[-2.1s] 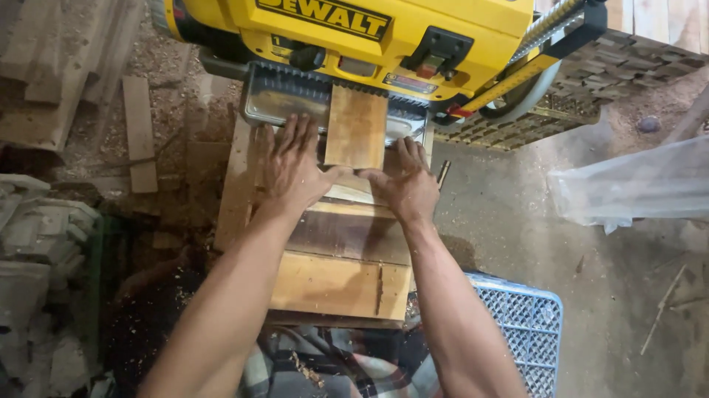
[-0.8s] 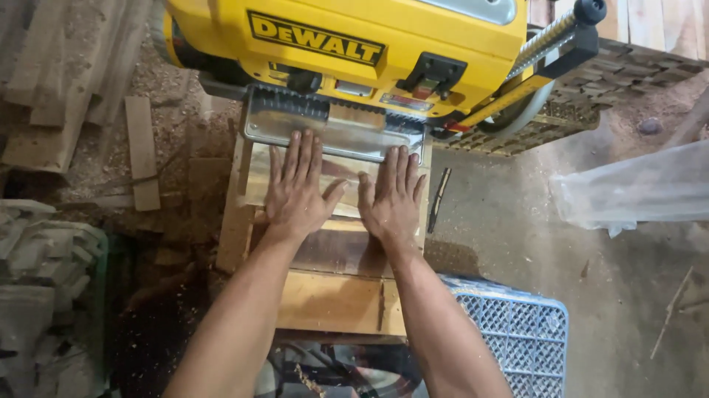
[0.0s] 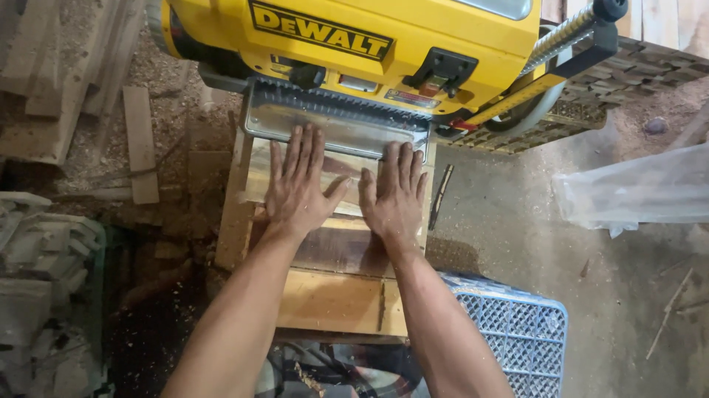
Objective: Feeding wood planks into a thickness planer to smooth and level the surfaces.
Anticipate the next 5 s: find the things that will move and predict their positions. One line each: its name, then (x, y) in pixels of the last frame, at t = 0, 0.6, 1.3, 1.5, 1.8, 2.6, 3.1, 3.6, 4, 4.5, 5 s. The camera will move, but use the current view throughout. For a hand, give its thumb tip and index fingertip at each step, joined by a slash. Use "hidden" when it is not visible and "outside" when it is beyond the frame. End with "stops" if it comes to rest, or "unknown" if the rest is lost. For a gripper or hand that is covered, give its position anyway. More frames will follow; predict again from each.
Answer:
left hand: (350, 178)/(320, 130) (350, 179)/(322, 133) (348, 178)/(320, 130) (349, 178)/(319, 130) (349, 179)/(320, 131) (317, 182)/(279, 142) (261, 172)/(212, 138) (399, 231)/(409, 194) (290, 185)/(241, 153) (379, 222)/(356, 173) (359, 215)/(308, 179)
right hand: (363, 170)/(393, 143) (362, 173)/(395, 145) (362, 173)/(401, 144) (360, 173)/(401, 145) (362, 173)/(394, 145) (379, 163)/(411, 142) (231, 173)/(219, 134) (446, 213)/(475, 192) (327, 213)/(363, 180) (395, 223)/(425, 190) (428, 244)/(455, 225)

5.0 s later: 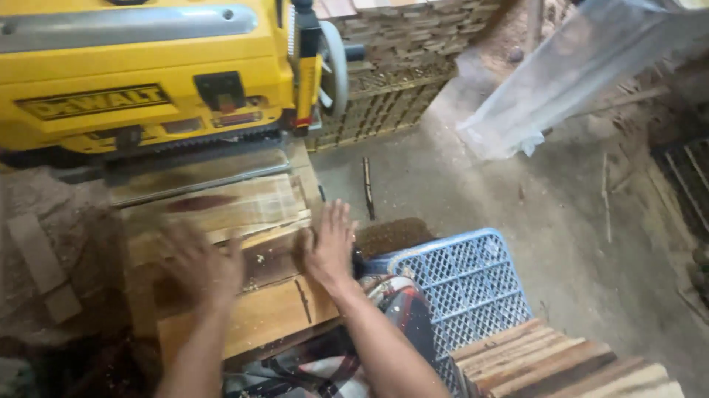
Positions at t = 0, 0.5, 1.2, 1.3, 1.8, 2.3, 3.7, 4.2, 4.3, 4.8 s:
pale wood plank with a knot: hidden outside outside outside outside outside (228, 259) (185, 274) (187, 272) (233, 244)
left hand: (236, 229)/(180, 218) (365, 266)/(363, 257) outside outside outside outside (242, 294)/(230, 273) (209, 311)/(204, 268) (209, 303)/(200, 264) (271, 312)/(237, 277)
right hand: (308, 227)/(330, 201) (409, 261)/(408, 251) outside outside outside outside (267, 320)/(282, 271) (258, 300)/(276, 258) (263, 292)/(278, 255) (288, 304)/(299, 276)

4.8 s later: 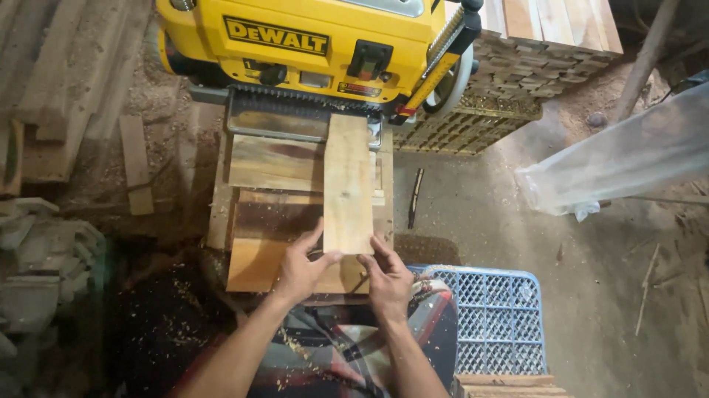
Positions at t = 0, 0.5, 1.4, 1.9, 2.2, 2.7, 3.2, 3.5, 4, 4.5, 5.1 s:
pale wood plank with a knot: (348, 185) (343, 135) (353, 100) (353, 100) (353, 100) hidden hidden hidden hidden hidden hidden
left hand: (339, 261)/(319, 221) (337, 181)/(322, 157) (336, 151)/(313, 127) (339, 152)/(313, 123) (338, 151)/(313, 123) (338, 152)/(313, 124) (338, 154)/(307, 117) stops
right hand: (359, 257)/(374, 237) (353, 187)/(361, 172) (350, 156)/(378, 134) (356, 142)/(375, 118) (347, 145)/(366, 117) (336, 154)/(366, 130) (335, 157)/(372, 128) (335, 156)/(365, 129) stops

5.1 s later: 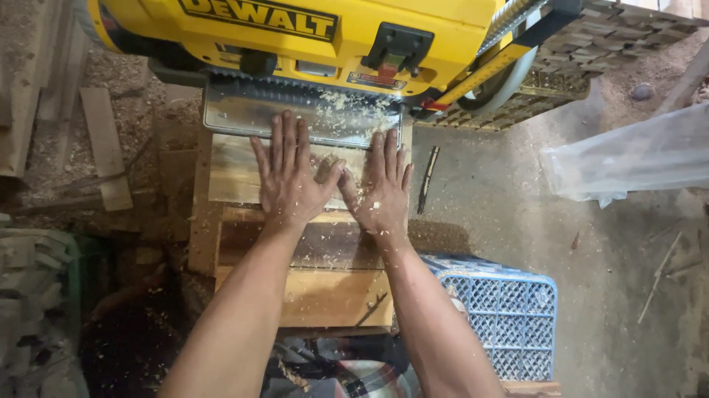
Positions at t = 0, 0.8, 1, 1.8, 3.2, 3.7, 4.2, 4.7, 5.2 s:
plain pale wood plank: hidden hidden hidden hidden outside outside outside outside (403, 233)
left hand: (343, 161)/(303, 119) (204, 194)/(174, 150) (249, 181)/(219, 148) (186, 176)/(138, 151) (359, 250)/(338, 218) outside outside outside (381, 315)/(367, 288)
right hand: (340, 175)/(379, 134) (181, 205)/(165, 156) (235, 203)/(247, 159) (385, 171)/(416, 144) (418, 276)/(428, 231) outside outside outside (387, 355)/(435, 297)

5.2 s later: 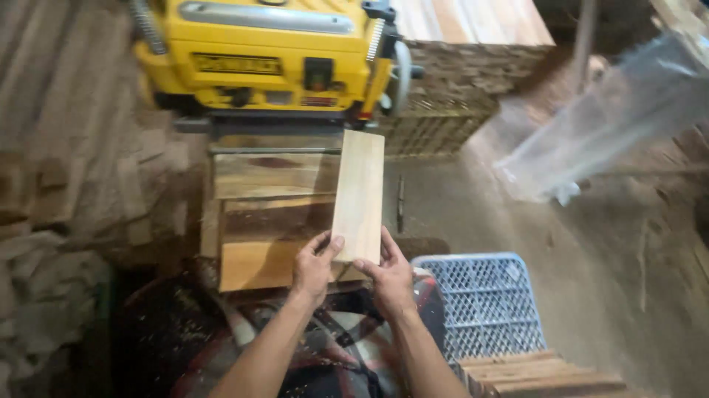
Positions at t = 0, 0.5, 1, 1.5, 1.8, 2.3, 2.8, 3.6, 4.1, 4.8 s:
plain pale wood plank: (358, 197) (308, 168) (307, 178) (285, 184) (286, 185) (275, 177) (260, 157) (263, 127) (259, 108) (259, 108)
left hand: (342, 239)/(333, 231) (291, 204)/(281, 189) (287, 221)/(287, 206) (284, 218)/(306, 222) (298, 222)/(300, 217) (278, 249)/(262, 219) (267, 218)/(253, 199) (277, 176)/(251, 153) (280, 174)/(254, 153) (278, 170)/(253, 148)
right hand: (350, 265)/(383, 227) (320, 212)/(340, 184) (336, 216)/(344, 207) (282, 254)/(278, 236) (296, 248)/(304, 226) (292, 243)/(296, 225) (276, 216)/(280, 200) (281, 176)/(312, 146) (278, 170)/(313, 146) (277, 169)/(306, 145)

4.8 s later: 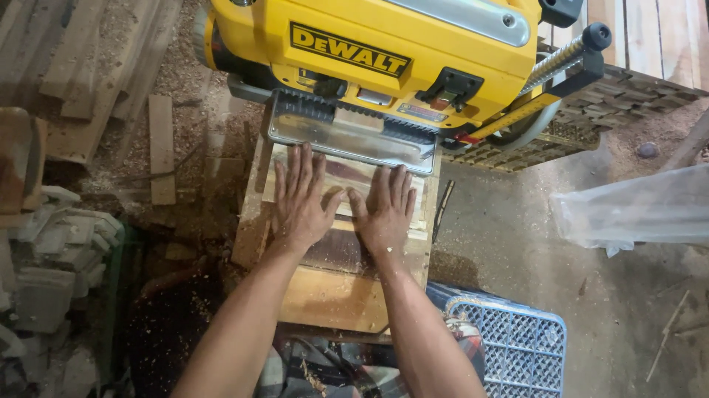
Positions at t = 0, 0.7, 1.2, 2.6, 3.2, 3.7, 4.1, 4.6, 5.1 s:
left hand: (346, 192)/(322, 155) (346, 189)/(326, 158) (343, 187)/(324, 158) (343, 188)/(324, 158) (345, 193)/(329, 161) (383, 269)/(369, 254) outside outside outside
right hand: (345, 191)/(386, 165) (347, 189)/(383, 166) (347, 191)/(386, 168) (347, 191)/(385, 169) (360, 217)/(378, 189) (392, 289)/(405, 261) outside outside outside

